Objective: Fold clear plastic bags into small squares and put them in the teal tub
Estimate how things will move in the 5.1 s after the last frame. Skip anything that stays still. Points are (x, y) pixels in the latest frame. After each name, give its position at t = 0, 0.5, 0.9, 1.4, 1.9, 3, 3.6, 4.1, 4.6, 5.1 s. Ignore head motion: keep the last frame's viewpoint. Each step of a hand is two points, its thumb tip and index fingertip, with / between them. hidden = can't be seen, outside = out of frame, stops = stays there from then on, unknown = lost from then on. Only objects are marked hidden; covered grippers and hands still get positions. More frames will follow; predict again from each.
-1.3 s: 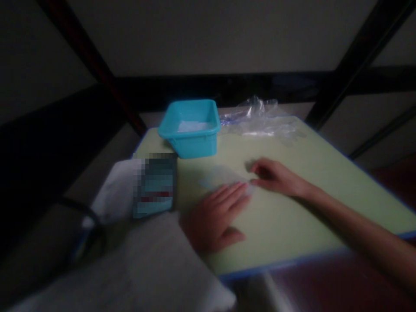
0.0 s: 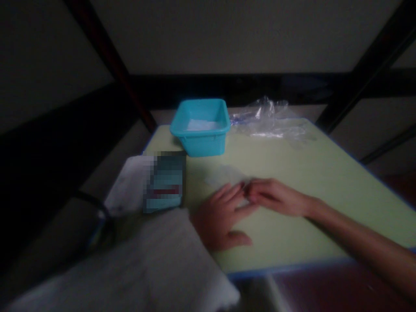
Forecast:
folded clear plastic bag: (229, 180) (233, 183) (237, 186) (240, 187) (239, 185) (236, 185) (239, 185) stops
left hand: (255, 248)/(260, 206) (245, 221)/(244, 189) (233, 203)/(232, 178) (241, 197)/(247, 180) (238, 193)/(245, 177) (226, 181)/(225, 164) (211, 182)/(216, 168) (227, 194)/(232, 196) (230, 201)/(232, 206) (231, 200)/(233, 205)
right hand: (251, 199)/(259, 208) (253, 195)/(257, 204) (252, 197)/(259, 206) (249, 208)/(255, 215) (249, 210)/(254, 215) (258, 198)/(265, 204) (267, 183)/(273, 190) (269, 199)/(271, 202) (267, 201)/(271, 207) (265, 203)/(270, 209)

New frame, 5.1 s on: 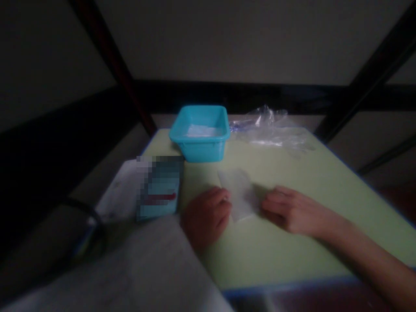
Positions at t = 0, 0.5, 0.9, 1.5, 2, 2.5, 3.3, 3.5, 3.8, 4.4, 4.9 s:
folded clear plastic bag: (239, 194) (239, 191) (240, 191) (241, 192) (240, 185) (239, 188) (235, 190) (235, 189) (237, 192) stops
left hand: (228, 210)/(230, 216) (230, 221)/(234, 204) (231, 204)/(232, 207) (230, 207)/(234, 206) (227, 195)/(229, 191) (225, 195)/(224, 172) (223, 196)/(223, 168) (223, 198)/(227, 175) (238, 210)/(239, 185) (243, 217)/(238, 190) (240, 218)/(238, 191)
right hand: (263, 215)/(268, 221) (266, 211)/(261, 214) (264, 225)/(259, 213) (261, 207)/(259, 206) (253, 184)/(254, 172) (254, 186)/(256, 168) (239, 219)/(232, 186) (239, 219)/(233, 186) (239, 218)/(235, 182) (239, 222)/(234, 184) (241, 221)/(236, 184)

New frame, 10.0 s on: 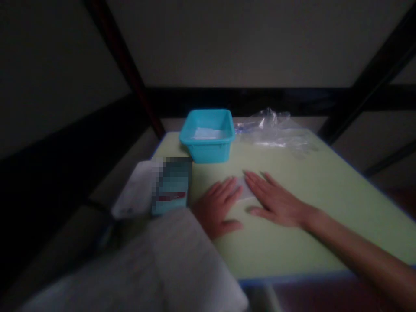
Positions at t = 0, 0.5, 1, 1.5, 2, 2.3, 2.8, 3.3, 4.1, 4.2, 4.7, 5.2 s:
folded clear plastic bag: (243, 188) (242, 189) (240, 190) (244, 188) (243, 189) (243, 187) (245, 189) (246, 188) (251, 195) (249, 193) (246, 191) (256, 187)
right hand: (249, 216)/(244, 180) (249, 219)/(240, 181) (249, 219)/(240, 183) (249, 215)/(243, 179) (249, 217)/(239, 183) (260, 205)/(249, 189) (260, 198)/(257, 200) (259, 200)/(255, 201) (266, 186)/(266, 191) (265, 183)/(266, 187) (256, 189)/(249, 185) (260, 183)/(258, 180)

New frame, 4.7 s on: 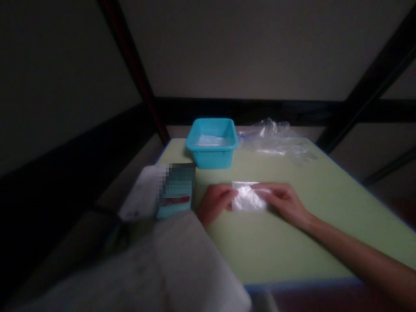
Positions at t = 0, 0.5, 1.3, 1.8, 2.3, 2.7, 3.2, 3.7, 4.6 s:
folded clear plastic bag: (249, 196) (258, 191) (271, 183) (291, 122) (245, 153) (238, 158) stops
teal plastic tub: (213, 142) (213, 142) (219, 144) (248, 153) (254, 154) stops
left hand: (239, 193)/(239, 201) (227, 186)/(231, 175) (223, 168)/(221, 161) (236, 190)/(239, 189) (240, 193)/(243, 191) stops
right hand: (258, 194)/(252, 190) (262, 189)/(260, 186) (274, 182)/(272, 180) (295, 127)/(293, 118) (250, 158)/(242, 153) (239, 159)/(235, 160) (239, 167)/(233, 165) (239, 172)/(238, 168) (236, 171)/(231, 162)

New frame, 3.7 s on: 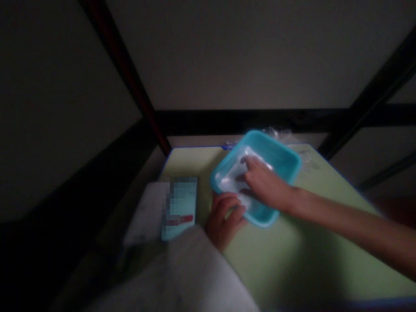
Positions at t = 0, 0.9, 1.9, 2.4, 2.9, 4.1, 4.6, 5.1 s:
folded clear plastic bag: (240, 177) (241, 176) (241, 175) (217, 157) stops
teal plastic tub: (256, 178) (257, 177) (256, 177) (240, 169) (219, 163) (218, 157) stops
crumpled clear plastic bag: (281, 136) (281, 136) (281, 136) (281, 136) (281, 136) (288, 149) (280, 188) (272, 225)
left hand: (247, 212)/(247, 212) (246, 213)/(247, 213) (248, 212)/(247, 212) (242, 203)/(239, 201) (231, 184)/(224, 179) (236, 196)/(235, 174) (249, 218)/(261, 210) (248, 206)/(246, 207)
right hand: (242, 188)/(241, 183) (240, 186)/(234, 176) (248, 180)/(242, 185) (274, 162)/(267, 161) (293, 163)/(289, 163) (310, 152)/(307, 137) unknown

